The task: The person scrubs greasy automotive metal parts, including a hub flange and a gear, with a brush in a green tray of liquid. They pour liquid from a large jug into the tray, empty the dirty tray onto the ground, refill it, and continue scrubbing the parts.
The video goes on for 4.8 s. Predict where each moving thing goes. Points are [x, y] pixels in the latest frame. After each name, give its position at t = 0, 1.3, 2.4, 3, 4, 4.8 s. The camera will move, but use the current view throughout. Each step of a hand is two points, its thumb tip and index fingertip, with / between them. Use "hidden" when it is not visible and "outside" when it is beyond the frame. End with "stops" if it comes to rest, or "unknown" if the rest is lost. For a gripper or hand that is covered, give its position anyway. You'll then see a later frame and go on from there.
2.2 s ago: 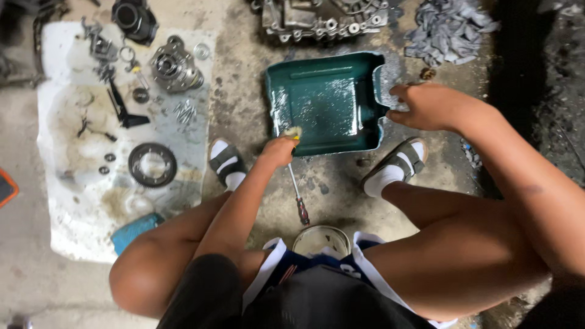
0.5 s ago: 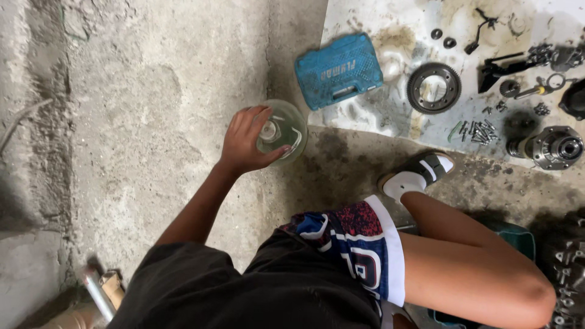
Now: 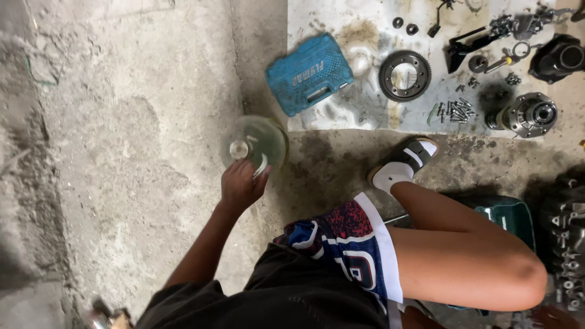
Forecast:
large clear plastic jug: [255, 149] [399, 140] outside outside outside outside
white jug cap: [239, 149] hidden outside outside hidden hidden
left hand: [263, 164]/[256, 169] [407, 64]/[374, 102] outside outside outside outside
right hand: [516, 287]/[528, 285] [503, 306]/[514, 298] outside outside outside outside

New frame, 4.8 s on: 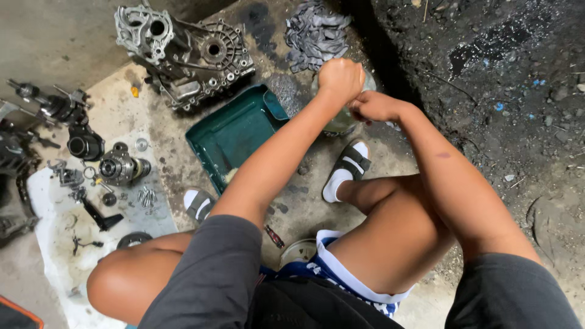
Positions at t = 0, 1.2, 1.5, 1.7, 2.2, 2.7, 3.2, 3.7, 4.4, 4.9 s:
large clear plastic jug: [343, 110] [343, 109] [344, 107] [342, 104] [342, 90] [343, 95] [331, 105] [327, 121] [356, 155] [363, 166]
left hand: [371, 62]/[351, 75] [363, 76]/[344, 69] [358, 88]/[354, 65] [359, 94]/[362, 78] [367, 111]/[363, 93] [373, 112]/[362, 111] [341, 110]/[330, 115] [363, 117]/[350, 123] [367, 131]/[353, 141] [346, 149]/[338, 157]
right hand: [344, 103]/[352, 116] [352, 112]/[349, 120] [350, 114]/[349, 121] [353, 112]/[350, 123] [375, 110]/[382, 107] [402, 140]/[393, 144] [366, 106]/[354, 113] [375, 134]/[357, 131] [424, 160]/[411, 161] [429, 169]/[422, 172]

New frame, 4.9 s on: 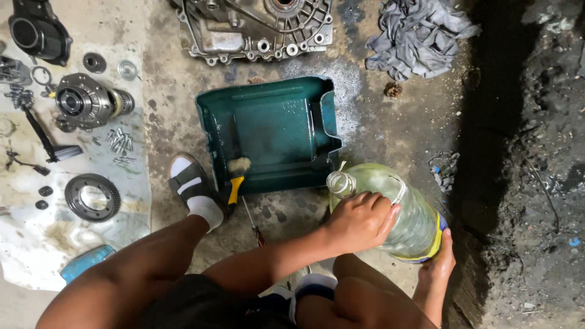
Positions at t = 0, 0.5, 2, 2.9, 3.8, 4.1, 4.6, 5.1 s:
large clear plastic jug: [393, 213] [397, 221] [401, 221] [403, 223] [402, 220] [394, 216] [384, 192] [425, 176]
left hand: [398, 212]/[383, 214] [385, 206]/[376, 209] [379, 197]/[370, 204] [378, 198]/[370, 206] [376, 200]/[367, 207] [378, 200]/[369, 208] [436, 218]/[420, 218] [530, 266]/[504, 262]
right hand: [449, 232]/[437, 225] [459, 242]/[442, 243] [469, 244]/[457, 255] [475, 247]/[462, 251] [473, 243]/[462, 248] [464, 242]/[451, 243] [449, 229]/[430, 215] [460, 222]/[443, 208]

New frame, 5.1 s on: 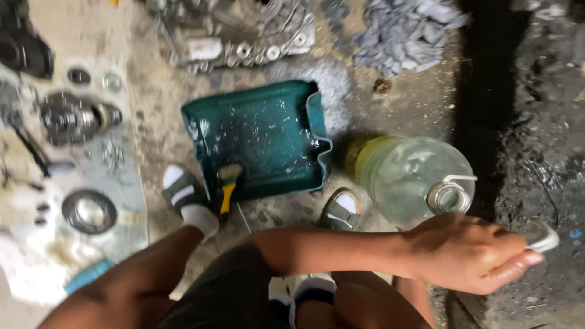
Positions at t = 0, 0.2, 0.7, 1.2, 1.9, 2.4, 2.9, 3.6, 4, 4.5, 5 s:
large clear plastic jug: [411, 178] [414, 179] [407, 201] [407, 201] [407, 201] [407, 201] [407, 201] [407, 201] [407, 201] [424, 211] [475, 319]
white jug cap: hidden hidden hidden hidden hidden hidden hidden hidden [467, 147] [468, 174] [541, 321]
left hand: [524, 266]/[499, 261] [521, 277]/[496, 265] [530, 275]/[535, 228] [450, 204]/[436, 97] [264, 171]/[244, 139] [247, 161]/[231, 128] [252, 170]/[235, 142] [250, 172]/[235, 138] [239, 180]/[228, 136] [225, 171]/[212, 132] [234, 161]/[219, 123]
right hand: [458, 216]/[441, 202] [472, 217]/[458, 202] [526, 277]/[554, 271] [393, 212]/[417, 195] [462, 167]/[460, 151] [463, 134]/[492, 136] [458, 146]/[490, 164] [455, 132]/[477, 151] [449, 177]/[464, 172] [454, 178]/[453, 206] [516, 300]/[514, 326]

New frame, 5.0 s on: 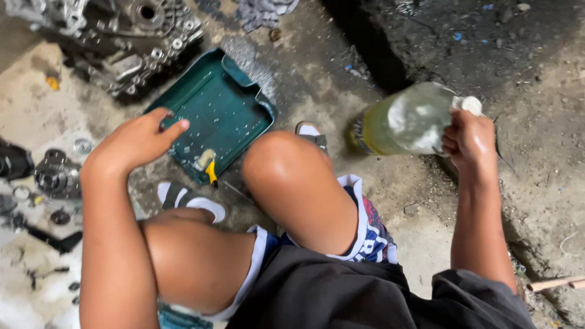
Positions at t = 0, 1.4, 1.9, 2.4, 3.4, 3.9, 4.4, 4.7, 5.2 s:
yellow-handled brush: [210, 167] [210, 167] [210, 167] [210, 167] [210, 167] [207, 159] [233, 120] [226, 127] [225, 126]
large clear plastic jug: [409, 121] hidden [360, 162] [360, 162] [360, 162] hidden hidden hidden hidden
left hand: [184, 125]/[165, 114] [109, 183]/[88, 176] [19, 225]/[10, 219] [129, 261]/[126, 262] [216, 170]/[207, 175] [215, 178]/[210, 179] [142, 202]/[120, 207] [172, 199]/[148, 202] [154, 224]/[137, 227]

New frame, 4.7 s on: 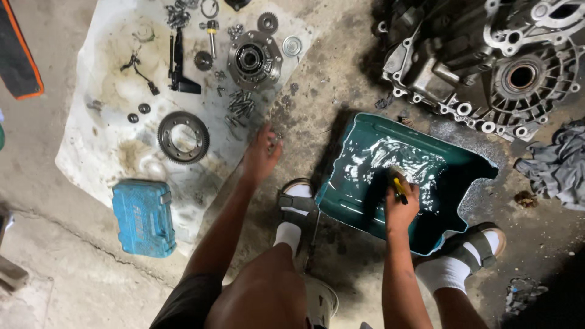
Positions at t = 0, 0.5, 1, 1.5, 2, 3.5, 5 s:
yellow-handled brush: [399, 185] [397, 179] [394, 176] [395, 177] [395, 176] [398, 178] [442, 193]
round metal hub flange: [254, 60] [254, 60] [254, 60] [254, 60] [254, 60] [256, 60] [381, 171]
left hand: [283, 142]/[269, 120] [249, 135]/[239, 121] [258, 142]/[248, 126] [266, 153]/[258, 138] [267, 154]/[261, 140] [259, 81]/[250, 26] [377, 176]/[363, 146]
right hand: [391, 190]/[398, 177] [391, 186]/[398, 175] [391, 181]/[395, 170] [391, 182]/[395, 171] [390, 181]/[394, 170] [389, 181]/[395, 175] [414, 178]/[422, 177]

